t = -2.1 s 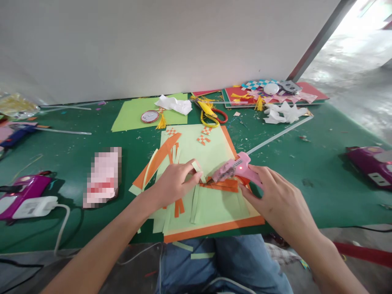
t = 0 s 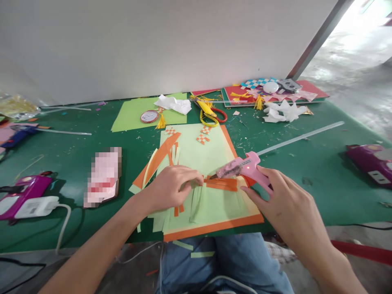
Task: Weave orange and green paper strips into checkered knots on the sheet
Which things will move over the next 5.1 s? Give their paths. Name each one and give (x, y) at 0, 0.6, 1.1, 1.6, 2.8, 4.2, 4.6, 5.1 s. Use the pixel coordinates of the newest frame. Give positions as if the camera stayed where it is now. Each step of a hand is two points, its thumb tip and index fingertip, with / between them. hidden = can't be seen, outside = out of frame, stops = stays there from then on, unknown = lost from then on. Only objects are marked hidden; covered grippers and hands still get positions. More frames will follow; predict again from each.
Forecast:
pink hot glue gun: (245, 166) (255, 162) (256, 162) (256, 163) (273, 165) (289, 171) (282, 171) (255, 165)
woven orange and green paper strips: (205, 185) (207, 184) (207, 184) (207, 184) (213, 178) stops
left hand: (188, 183)/(204, 186) (206, 189)/(204, 186) (204, 196)/(204, 186) (205, 186)/(204, 184) (211, 178)/(214, 175) (215, 174)/(217, 174) (213, 173)/(222, 170) (212, 171)/(213, 170)
right hand: (245, 186)/(257, 171) (254, 183)/(268, 169) (254, 182)/(268, 169) (255, 183)/(269, 170) (275, 186)/(287, 173) (288, 192)/(303, 180) (285, 192)/(296, 179) (256, 184)/(267, 170)

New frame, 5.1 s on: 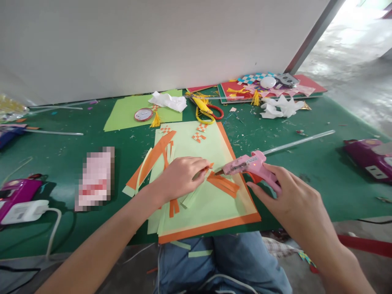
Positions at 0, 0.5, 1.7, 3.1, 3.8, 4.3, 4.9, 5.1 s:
pink hot glue gun: (251, 163) (242, 161) (243, 160) (273, 155) (266, 149) (262, 151) stops
woven orange and green paper strips: (208, 179) (207, 179) (206, 178) (211, 178) (206, 176) (202, 177) (200, 177) (194, 175)
left hand: (207, 171)/(209, 169) (205, 172)/(209, 169) (204, 171)/(211, 167) (212, 177)/(217, 157) (205, 177)/(212, 158) (202, 175)/(212, 158) (199, 175)/(209, 158) (193, 174)/(205, 154)
right hand: (252, 183)/(263, 168) (244, 180)/(253, 166) (244, 180)/(252, 167) (268, 171)/(282, 162) (259, 160)/(270, 146) (215, 170)/(213, 176) (231, 144)/(227, 146) (239, 133)/(231, 117)

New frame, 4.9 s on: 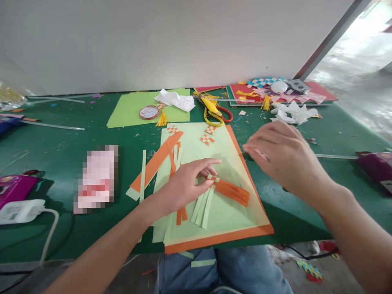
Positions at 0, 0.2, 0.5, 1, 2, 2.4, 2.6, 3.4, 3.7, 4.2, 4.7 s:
pink hot glue gun: (269, 158) (269, 158) (269, 158) (269, 158) (269, 158) (269, 158) (269, 158) (269, 158) (284, 152) (287, 140) (288, 139)
woven orange and green paper strips: (213, 183) (207, 181) (202, 188) (206, 197) (208, 195) (206, 203) (205, 201) (211, 198) stops
left hand: (211, 181)/(223, 163) (206, 180)/(219, 159) (200, 184)/(218, 157) (204, 191)/(225, 168) (206, 191)/(226, 173) (228, 205)/(237, 203) (227, 206)/(234, 208) (221, 186)/(220, 187) (219, 185)/(216, 186) (221, 190)/(229, 185) (225, 198)/(248, 182)
right hand: (248, 151)/(242, 151) (257, 139)/(249, 122) (297, 147)/(288, 141) (299, 163)/(293, 167) (269, 201)/(272, 201) (233, 206)/(231, 175) (230, 205)/(232, 170) (291, 181)/(302, 179) (293, 169)/(298, 173) (284, 154)/(289, 154) (234, 182)/(231, 187)

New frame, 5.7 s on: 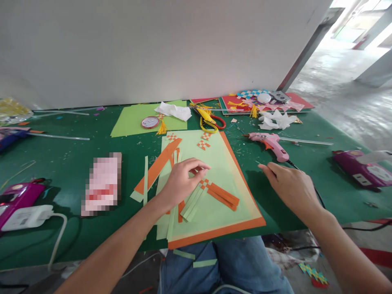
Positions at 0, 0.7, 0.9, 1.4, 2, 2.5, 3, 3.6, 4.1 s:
left hand: (207, 170)/(211, 172) (220, 183)/(226, 172) (220, 183)/(226, 171) (219, 183)/(225, 172) (218, 183)/(223, 177) stops
right hand: (262, 169)/(269, 177) (236, 167)/(236, 172) (235, 166)/(236, 172) (236, 170)/(232, 172) (230, 177)/(227, 174) (230, 175)/(229, 176) (230, 176)/(225, 174) (229, 171)/(227, 172) (236, 163)/(238, 168)

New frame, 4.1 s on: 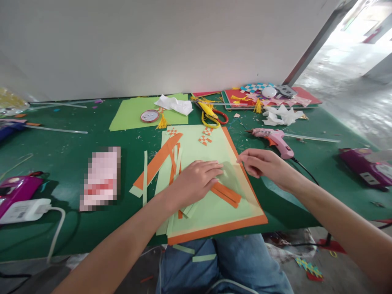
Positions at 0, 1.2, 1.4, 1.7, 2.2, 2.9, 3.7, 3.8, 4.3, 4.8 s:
woven orange and green paper strips: (210, 185) (207, 184) (206, 181) (193, 151) (191, 150) (199, 158) (206, 166) (206, 166) (207, 164) (221, 178)
left hand: (217, 179)/(225, 173) (211, 186)/(210, 180) (210, 179)/(208, 179) (196, 151)/(193, 148) (194, 146)/(190, 145) (204, 158)/(201, 154) (211, 166)/(207, 163) (211, 166)/(207, 163) (209, 160)/(202, 162) (224, 178)/(215, 181)
right hand: (239, 159)/(240, 165) (260, 160)/(257, 161) (249, 160)/(248, 170) (240, 156)/(234, 166) (228, 162)/(236, 167) (245, 142)/(258, 163) (238, 156)/(250, 162) (238, 155)/(250, 162) (235, 154)/(237, 154) (221, 175)/(220, 175)

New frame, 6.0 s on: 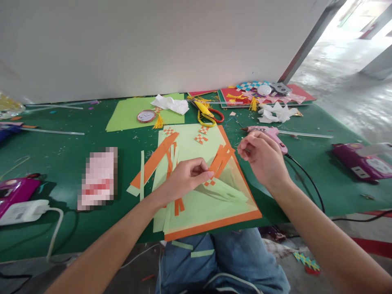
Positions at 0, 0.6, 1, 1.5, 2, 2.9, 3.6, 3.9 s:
woven orange and green paper strips: (211, 179) (210, 174) (211, 177) (207, 174) (209, 171) stops
left hand: (216, 172)/(206, 178) (212, 166)/(207, 174) (215, 172)/(207, 179) (212, 166)/(203, 174) (214, 171)/(206, 168) (210, 174)/(207, 167) (212, 173)/(207, 163) (210, 169)/(202, 160)
right hand: (247, 138)/(249, 143) (214, 172)/(222, 176) (213, 174)/(226, 180) (232, 146)/(238, 159) (217, 168)/(213, 168) (218, 169)/(218, 174) (220, 171)/(219, 177) (224, 168)/(223, 173)

